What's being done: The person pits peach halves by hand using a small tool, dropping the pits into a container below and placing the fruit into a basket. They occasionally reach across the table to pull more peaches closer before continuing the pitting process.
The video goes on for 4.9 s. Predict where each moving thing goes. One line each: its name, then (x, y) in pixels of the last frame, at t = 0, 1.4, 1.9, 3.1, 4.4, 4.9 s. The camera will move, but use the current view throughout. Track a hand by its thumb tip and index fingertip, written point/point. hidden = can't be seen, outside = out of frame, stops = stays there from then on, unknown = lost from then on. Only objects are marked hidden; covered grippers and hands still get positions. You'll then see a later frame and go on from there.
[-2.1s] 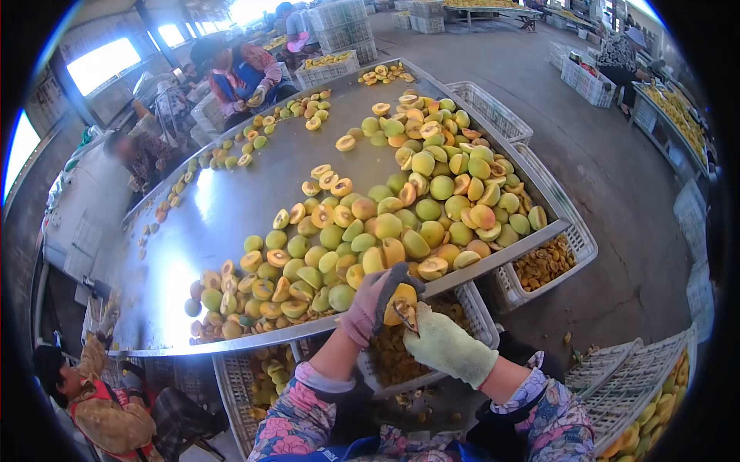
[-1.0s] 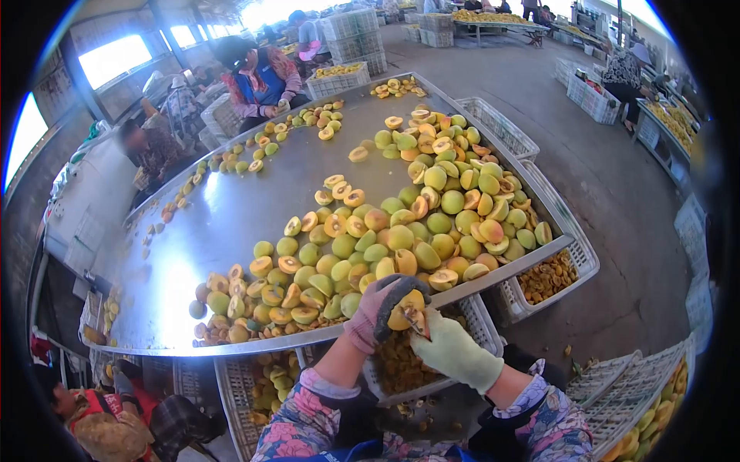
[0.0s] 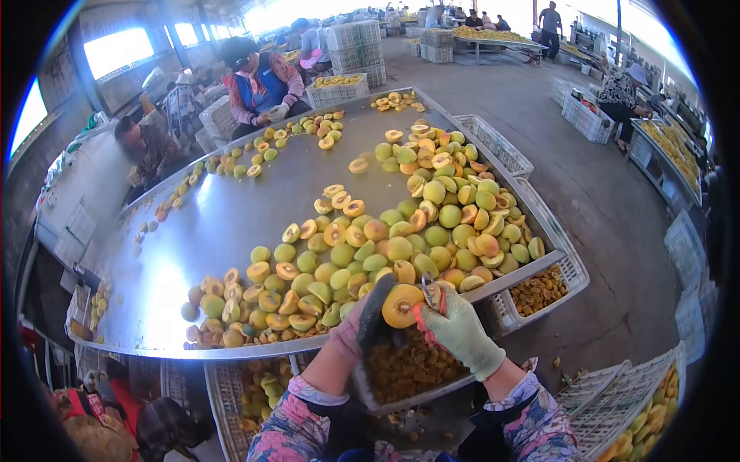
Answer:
small metal pitting tool: (431, 295) (413, 327) (408, 332) (437, 347) hidden hidden
left hand: (388, 286)/(401, 285) (398, 289)/(415, 285) (404, 292)/(421, 289) (406, 289)/(416, 286) unknown
right hand: (421, 308)/(424, 308) (404, 344)/(403, 339) (398, 348)/(398, 346) (444, 358)/(450, 347) unknown

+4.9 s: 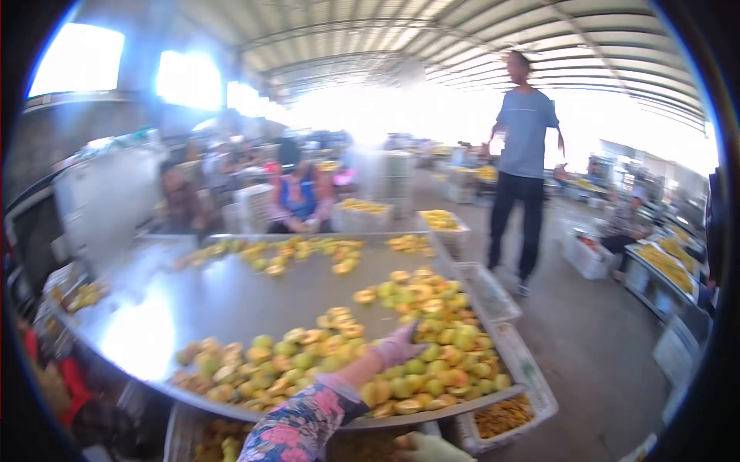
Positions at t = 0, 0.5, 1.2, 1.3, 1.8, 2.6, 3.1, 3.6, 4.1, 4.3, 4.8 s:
small metal pitting tool: hidden (402, 397) (414, 395) (416, 398) (410, 405) (403, 410) (396, 417) (384, 421) stops
yellow peach half: hidden hidden (388, 398) (390, 400) (392, 412) (382, 402) (382, 409) (378, 413) stops
left hand: (426, 346)/(417, 322) (376, 395)/(379, 379) (392, 406)/(396, 385) (395, 410)/(398, 387) (389, 401)/(404, 400) (387, 411)/(391, 393) (383, 402)/(392, 398) (388, 415)/(388, 406) (382, 415)/(383, 406) (385, 416)/(386, 406) (375, 383)/(391, 405)
right hand: (403, 453)/(404, 448) (392, 400)/(386, 410) (401, 405)/(403, 399) (404, 408)/(406, 402) (401, 414)/(404, 408) (392, 419)/(399, 417) (391, 423)/(400, 420) (382, 432)/(389, 426) (381, 431)/(387, 426) (381, 434)/(388, 427) (376, 435)/(377, 440)

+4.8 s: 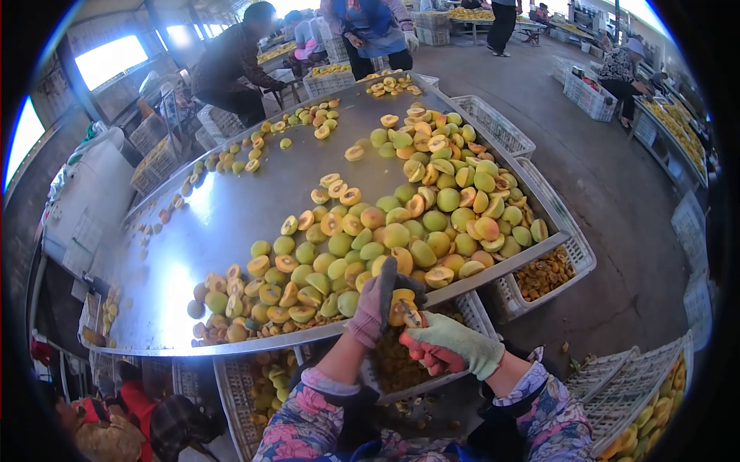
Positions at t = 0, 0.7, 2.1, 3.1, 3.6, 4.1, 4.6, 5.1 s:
small metal pitting tool: (410, 315) (411, 320) (450, 320) (461, 320) (458, 320) (466, 308) (455, 285) (422, 295)
orange-yellow peach half: hidden hidden hidden hidden hidden hidden (430, 289) (398, 277)
left hand: (389, 261)/(417, 285) (393, 257)/(414, 282) (270, 359)/(259, 350) (473, 206)/(474, 183) (464, 203)/(466, 182) (456, 208)/(451, 186) (412, 277)/(438, 280) (406, 281)/(412, 258)
right hand: (407, 335)/(410, 339) (403, 337)/(408, 342) (459, 329)/(465, 325) (462, 328)/(470, 323) (467, 327)/(471, 323) (466, 320)/(475, 311) (444, 299)/(446, 298) (421, 307)/(433, 301)

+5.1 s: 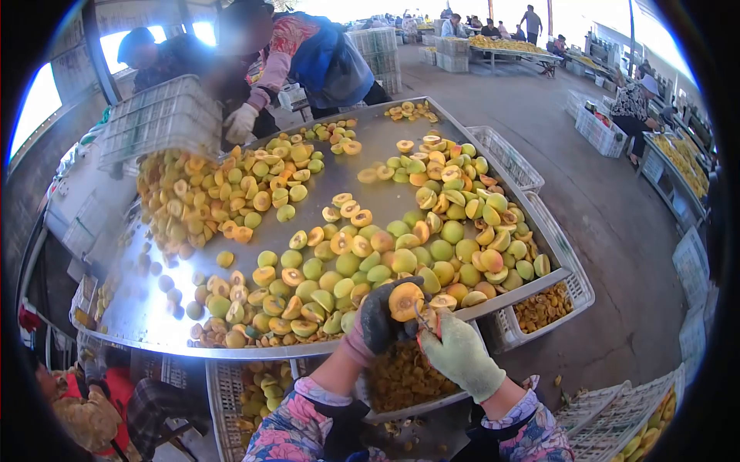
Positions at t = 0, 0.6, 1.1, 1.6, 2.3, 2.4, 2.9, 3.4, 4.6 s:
small metal pitting tool: (427, 320) (413, 322) (412, 333) (408, 334) (405, 335) (401, 337) (429, 357) (458, 337) (484, 199)
orange-yellow peach half: (406, 301) (403, 311) (404, 316) (405, 314) (401, 318) (402, 319) (393, 306) (337, 344) hidden
left hand: (413, 306)/(420, 284) (409, 318)/(408, 296) (422, 320)/(418, 299) (398, 303)/(416, 297) (399, 297)/(419, 301) (406, 306)/(418, 306) (385, 287)/(404, 286) (324, 330)/(337, 329) (431, 343)/(438, 332)
right hand: (425, 332)/(436, 327) (412, 339)/(417, 330) (401, 349)/(404, 355) (400, 351)/(402, 355) (397, 356)/(396, 361) (393, 359)/(394, 363) (428, 373)/(430, 372) (463, 349)/(469, 342) (481, 220)/(494, 212)

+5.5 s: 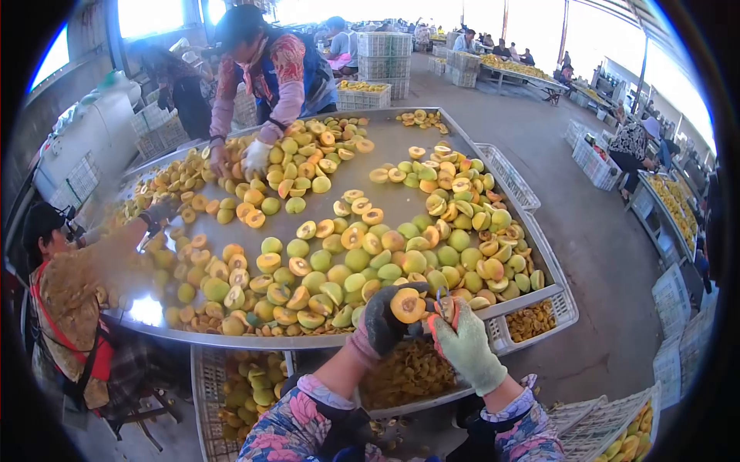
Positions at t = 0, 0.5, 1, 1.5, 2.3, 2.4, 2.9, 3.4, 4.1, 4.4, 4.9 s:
small metal pitting tool: (444, 307) (436, 316) (428, 324) (430, 328) (421, 332) (420, 330) (423, 333) (445, 346) (496, 234) (471, 204) (470, 200)
orange-yellow peach half: (407, 305) (418, 309) (419, 310) (420, 315) (418, 310) (418, 310) (421, 315) (411, 312) hidden hidden hidden
left hand: (421, 318)/(422, 291) (434, 312)/(437, 292) (433, 308)/(432, 301) (439, 313)/(435, 304) (426, 300)/(427, 301) (426, 299)/(431, 304) (427, 302)/(436, 302) (399, 286)/(422, 293) (368, 363)/(364, 346) (457, 344)/(455, 333) (429, 308)/(440, 306)
right hand: (434, 320)/(442, 314) (432, 331)/(439, 329) (424, 338)/(430, 330) (423, 343)/(424, 350) (412, 346)/(415, 350) (412, 346)/(415, 352) (417, 350)/(413, 358) (441, 361)/(445, 355) (495, 248)/(503, 245) (470, 220)/(479, 209) (467, 207)/(468, 212)

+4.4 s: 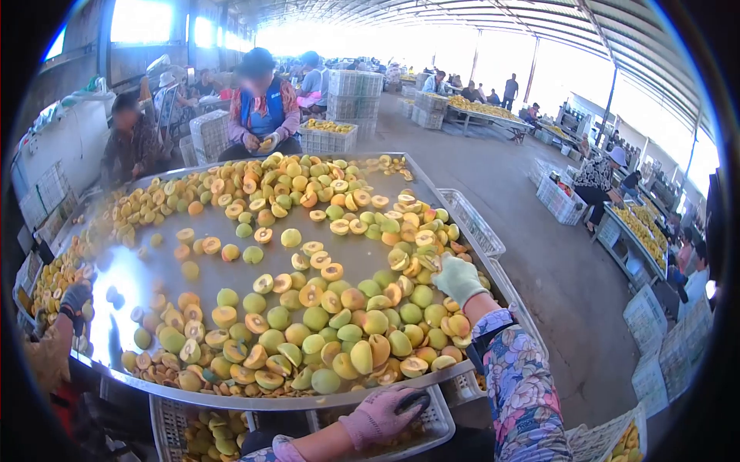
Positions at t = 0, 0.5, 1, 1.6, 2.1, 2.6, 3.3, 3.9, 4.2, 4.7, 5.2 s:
small metal pitting tool: (436, 260) (435, 256) (416, 350) (479, 318) (518, 315) (495, 319) (498, 266) (430, 229) (424, 244) (417, 349) (394, 372)
yellow peach half with pit: hidden hidden hidden hidden hidden hidden hidden (423, 239) (417, 261) (378, 367) (371, 367)
left hand: (424, 407)/(421, 395) (392, 375)/(404, 370) (371, 346)/(402, 337) (362, 345)/(395, 348) (376, 352)/(407, 358) (393, 361)/(420, 373) (406, 373)/(428, 384) (411, 382)/(427, 389) (405, 378)/(421, 380) (366, 367)/(386, 353) (380, 369)/(384, 349)
right hand: (435, 277)/(444, 265) (432, 265)/(432, 269) (404, 368)/(406, 376) (470, 329)/(481, 331) (511, 318)/(513, 322) (483, 332)/(492, 332) (488, 275)/(495, 274) (422, 237)/(434, 230) (416, 261)/(426, 253) (401, 369)/(413, 354) (395, 385)/(407, 372)

